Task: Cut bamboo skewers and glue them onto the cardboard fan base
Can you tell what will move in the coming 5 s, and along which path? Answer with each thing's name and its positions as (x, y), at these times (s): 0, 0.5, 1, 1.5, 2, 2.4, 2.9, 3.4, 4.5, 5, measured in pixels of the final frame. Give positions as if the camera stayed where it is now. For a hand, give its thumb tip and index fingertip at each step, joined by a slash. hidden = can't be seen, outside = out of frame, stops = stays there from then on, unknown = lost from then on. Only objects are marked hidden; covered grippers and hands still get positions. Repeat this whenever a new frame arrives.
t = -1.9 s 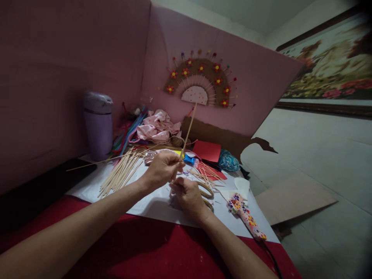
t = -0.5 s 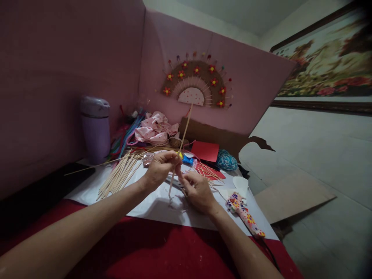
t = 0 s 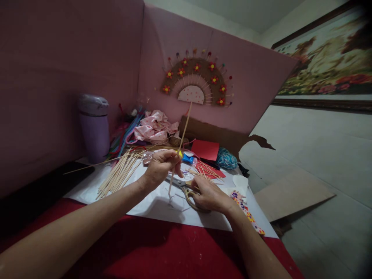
gold-handled scissors: (188, 190) (194, 177) (195, 179) (194, 179) (193, 178) (192, 179) (191, 181) (190, 179) (187, 182) (187, 182)
bamboo skewer: (180, 149) (177, 150) (170, 149) (175, 156) (175, 158) (175, 158) (174, 158) (174, 156) (172, 157) (170, 158)
left hand: (186, 156)/(180, 166) (183, 153)/(178, 163) (173, 149)/(168, 158) (177, 158)/(171, 166) (178, 160)/(172, 168) (176, 162)/(171, 168) (171, 162)/(167, 168) (171, 158)/(172, 163) (166, 159)/(167, 163) (174, 163)/(162, 164)
right hand: (197, 193)/(193, 188) (196, 184)/(197, 174) (189, 189)/(190, 176) (188, 186)/(186, 177) (187, 186)/(185, 175) (186, 186)/(185, 177) (180, 188)/(186, 180) (180, 186)/(185, 178) (177, 187)/(183, 180) (176, 191)/(183, 180)

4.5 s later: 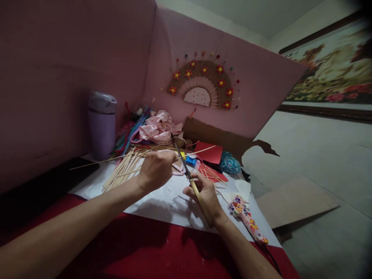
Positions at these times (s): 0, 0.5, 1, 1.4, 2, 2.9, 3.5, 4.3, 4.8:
gold-handled scissors: (192, 184) (192, 184) (192, 184) (192, 185) (192, 183) (192, 185) (187, 193) (190, 193) (190, 193)
bamboo skewer: (177, 158) (177, 159) (177, 158) (176, 159) (178, 157) (175, 160) (174, 153) (180, 172) (180, 173)
left hand: (171, 159)/(172, 164) (180, 164)/(168, 165) (173, 159)/(172, 167) (175, 169)/(166, 165) (171, 159)/(175, 163) (174, 168)/(169, 164) (175, 153)/(171, 160) (186, 176)/(180, 178) (186, 175)/(180, 179)
right hand: (181, 189)/(187, 181) (180, 193)/(187, 181) (180, 189)/(187, 182) (180, 194)/(187, 182) (181, 190)/(188, 182) (180, 192)/(187, 182) (192, 200)/(187, 183) (199, 179)/(196, 173) (197, 178)/(195, 177)

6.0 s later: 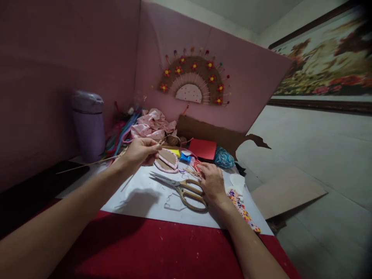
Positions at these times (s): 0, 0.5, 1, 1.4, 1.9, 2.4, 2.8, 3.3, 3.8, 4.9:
bamboo skewer: (142, 162) (124, 151) hidden hidden hidden hidden hidden hidden hidden hidden
bamboo skewer: hidden hidden hidden (144, 130) (190, 133) (186, 142) (178, 141) (178, 142) (179, 143) (186, 145)
left hand: (165, 146)/(160, 152) (135, 142)/(135, 143) (135, 153)/(135, 153) (141, 136)/(140, 138) (185, 168)/(180, 172) (178, 156)/(187, 163) (179, 157)/(184, 164) (180, 158)/(184, 168) (181, 161)/(180, 167) (184, 160)/(183, 167)
right hand: (202, 173)/(196, 167) (192, 176)/(190, 172) (189, 178)/(186, 174) (188, 178)/(185, 176) (178, 181)/(175, 184) (170, 185)/(169, 190) (170, 185)/(169, 189) (171, 186)/(170, 192) (173, 186)/(168, 191) (175, 189)/(169, 191)

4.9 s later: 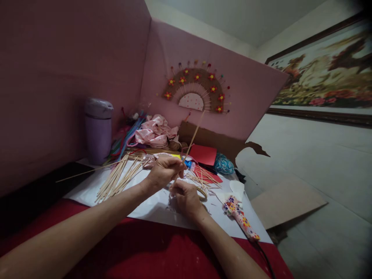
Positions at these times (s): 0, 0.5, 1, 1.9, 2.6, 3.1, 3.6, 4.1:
gold-handled scissors: (199, 192) (199, 192) (188, 194) (195, 179) (194, 181) (192, 181) (192, 183) (190, 184)
bamboo skewer: (189, 150) (185, 154) (181, 153) (175, 155) (178, 160) (177, 160) stops
left hand: (187, 165)/(186, 171) (187, 164)/(185, 173) (184, 162)/(181, 169) (175, 159)/(170, 166) (178, 164)/(174, 172) (176, 166)/(172, 174) (174, 164)/(172, 172) (171, 162)/(166, 171)
right hand: (177, 193)/(171, 195) (188, 190)/(189, 190) (191, 198)/(190, 188) (189, 188)/(189, 181) (186, 189)/(187, 181) (185, 190)/(186, 183) (181, 191)/(187, 184) (178, 192)/(186, 184)

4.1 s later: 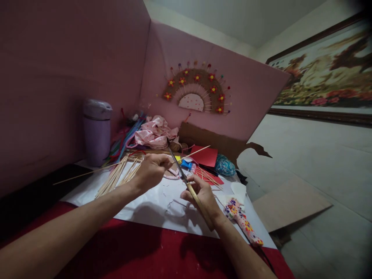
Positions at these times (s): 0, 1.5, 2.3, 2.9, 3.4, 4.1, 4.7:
gold-handled scissors: (189, 187) (188, 189) (187, 189) (187, 189) (188, 187) (185, 192) (185, 194)
bamboo skewer: (174, 163) (172, 165) (171, 163) (171, 162) (171, 163) (176, 163) (175, 180)
left hand: (171, 163)/(165, 172) (169, 173)/(164, 171) (171, 168)/(165, 170) (170, 164)/(168, 171) (171, 166)/(164, 168) (176, 164)/(171, 172) (180, 179)/(174, 186)
right hand: (178, 194)/(186, 187) (176, 198)/(184, 187) (174, 197)/(183, 188) (175, 194)/(183, 187) (177, 194)/(184, 185) (193, 185)/(188, 181) (189, 181)/(186, 179)

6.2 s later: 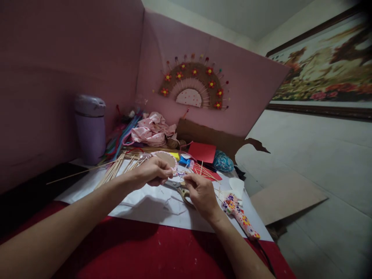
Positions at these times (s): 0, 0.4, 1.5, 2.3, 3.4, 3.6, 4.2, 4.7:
bamboo skewer: (170, 175) (132, 171) hidden hidden hidden hidden hidden hidden
left hand: (175, 175)/(168, 179) (145, 158)/(150, 158) (129, 161)/(126, 166) (131, 165)/(135, 164) (184, 157)/(182, 164) (186, 158)/(186, 164) (188, 174)/(188, 177) (200, 193)/(198, 194)
right hand: (188, 182)/(182, 181) (194, 181)/(185, 176) (189, 183)/(183, 178) (190, 180)/(185, 179) (216, 173)/(216, 175) (219, 179)/(221, 179) (217, 177)/(215, 175) (203, 160)/(202, 166)

